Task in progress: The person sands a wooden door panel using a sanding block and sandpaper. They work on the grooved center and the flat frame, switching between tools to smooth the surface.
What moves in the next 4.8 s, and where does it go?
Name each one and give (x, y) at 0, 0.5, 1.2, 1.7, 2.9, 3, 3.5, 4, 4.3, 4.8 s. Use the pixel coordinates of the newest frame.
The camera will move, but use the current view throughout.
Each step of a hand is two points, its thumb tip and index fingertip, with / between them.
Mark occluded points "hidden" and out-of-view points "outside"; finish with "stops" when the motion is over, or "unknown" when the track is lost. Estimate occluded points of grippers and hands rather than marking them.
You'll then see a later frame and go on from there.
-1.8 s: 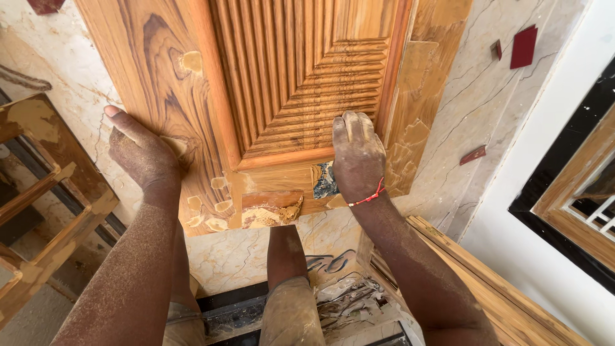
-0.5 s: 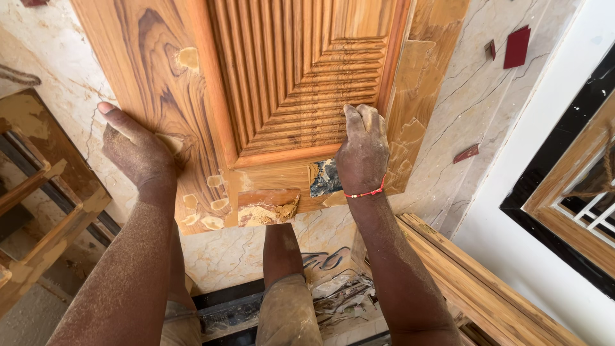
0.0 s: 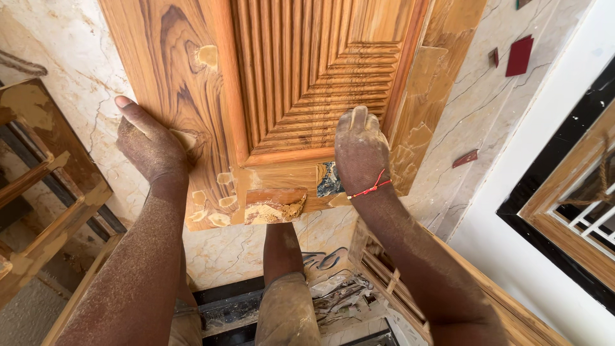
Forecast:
right hand: (349, 137)/(355, 114) (380, 136)/(368, 116) (373, 123)/(361, 96) (356, 119)/(360, 96) (359, 128)/(354, 100) (360, 128)/(350, 102) (366, 120)/(362, 95) (373, 115)/(361, 92) (372, 112)/(364, 85) (359, 116)/(352, 87)

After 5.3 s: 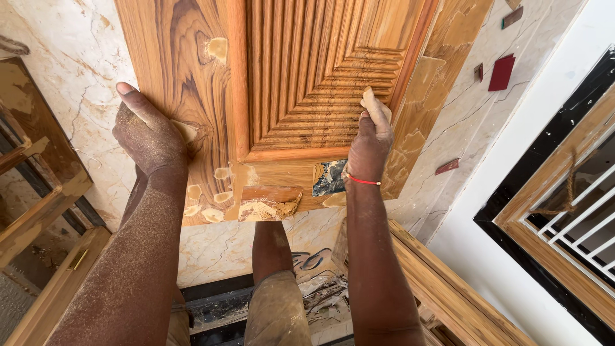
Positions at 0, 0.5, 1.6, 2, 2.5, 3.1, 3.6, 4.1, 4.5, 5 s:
right hand: (363, 114)/(365, 90) (355, 122)/(357, 95) (360, 117)/(359, 90) (371, 109)/(368, 79) (363, 101)/(355, 80) (379, 96)/(368, 77) (387, 82)/(374, 75) (382, 85)/(369, 70) (368, 95)/(366, 66) (366, 91)/(362, 69)

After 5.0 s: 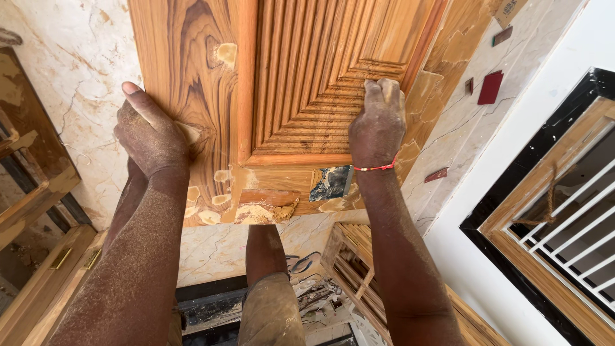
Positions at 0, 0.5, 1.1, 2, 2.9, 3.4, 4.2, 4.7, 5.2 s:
right hand: (373, 102)/(370, 80) (387, 99)/(378, 82) (374, 90)/(363, 81) (370, 100)/(360, 84) (321, 205)/(318, 184) (325, 208)/(317, 185) (388, 88)/(380, 73) (377, 87)/(375, 68) (383, 99)/(375, 81)

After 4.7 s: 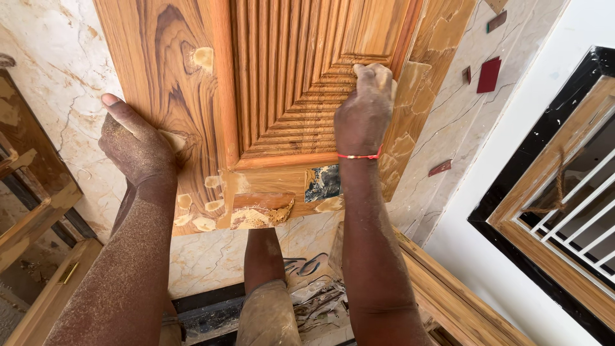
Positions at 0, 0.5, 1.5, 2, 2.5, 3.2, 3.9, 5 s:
left hand: (104, 94)/(146, 118) (103, 93)/(144, 113) (106, 92)/(145, 110) (108, 97)/(145, 114) (113, 104)/(145, 111) (121, 115)/(148, 116) (128, 112)/(150, 116) (117, 106)/(143, 121)
right hand: (363, 85)/(359, 66) (370, 97)/(360, 80) (342, 101)/(342, 76) (351, 120)/(344, 100) (384, 169)/(389, 150) (383, 169)/(381, 152) (385, 164)/(378, 157) (381, 169)/(381, 160)

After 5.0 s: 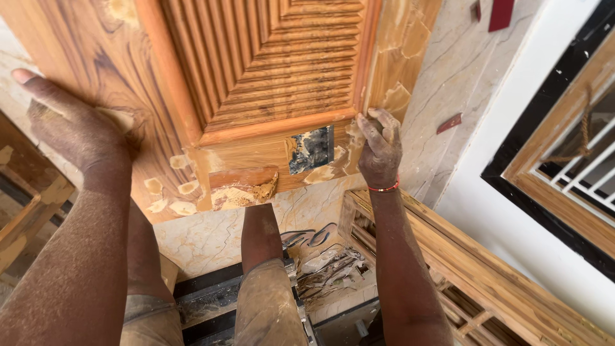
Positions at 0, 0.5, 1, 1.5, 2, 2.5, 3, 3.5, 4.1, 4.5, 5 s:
wooden door with grooved panel: (234, 44) (229, 45) (233, 47) (234, 45) (243, 38) (233, 32) outside outside outside stops
left hand: (22, 82)/(72, 101) (21, 87)/(71, 101) (32, 93)/(78, 100) (24, 88)/(73, 105) (18, 76)/(79, 89) outside/(66, 96) outside/(63, 87) outside/(58, 84) outside/(61, 85) stops
right hand: (362, 129)/(360, 117) (365, 132)/(355, 121) (368, 134)/(362, 117) (357, 128)/(351, 118) (375, 108)/(364, 97) outside outside outside outside outside outside

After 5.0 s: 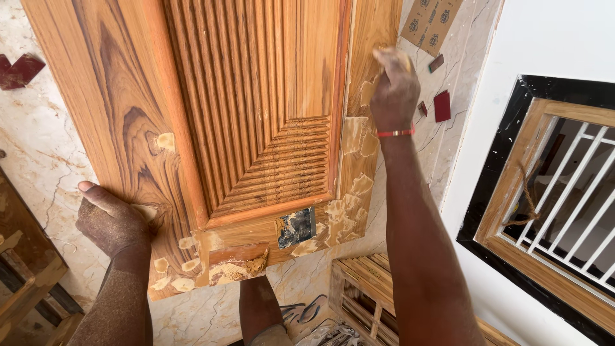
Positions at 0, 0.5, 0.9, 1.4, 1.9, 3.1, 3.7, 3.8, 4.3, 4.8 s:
wooden door with grooved panel: (235, 130) (233, 128) (236, 130) (238, 131) (233, 129) (239, 132) (238, 135) (239, 136) (247, 148) (254, 145)
left hand: (82, 181)/(118, 197) (76, 179)/(116, 194) (81, 179)/(119, 200) (83, 179)/(121, 201) (81, 180)/(118, 196) (88, 184)/(119, 197) (80, 190)/(116, 200) (82, 191)/(122, 203) (86, 188)/(123, 195) (94, 186)/(129, 192)
right hand: (387, 64)/(376, 54) (374, 54)/(368, 45) (384, 27)/(377, 9) (378, 56)/(366, 43) (415, 62)/(401, 53) outside (312, 101)/(330, 81) (281, 152)/(284, 143) (235, 236)/(219, 217) (230, 235)/(217, 215)

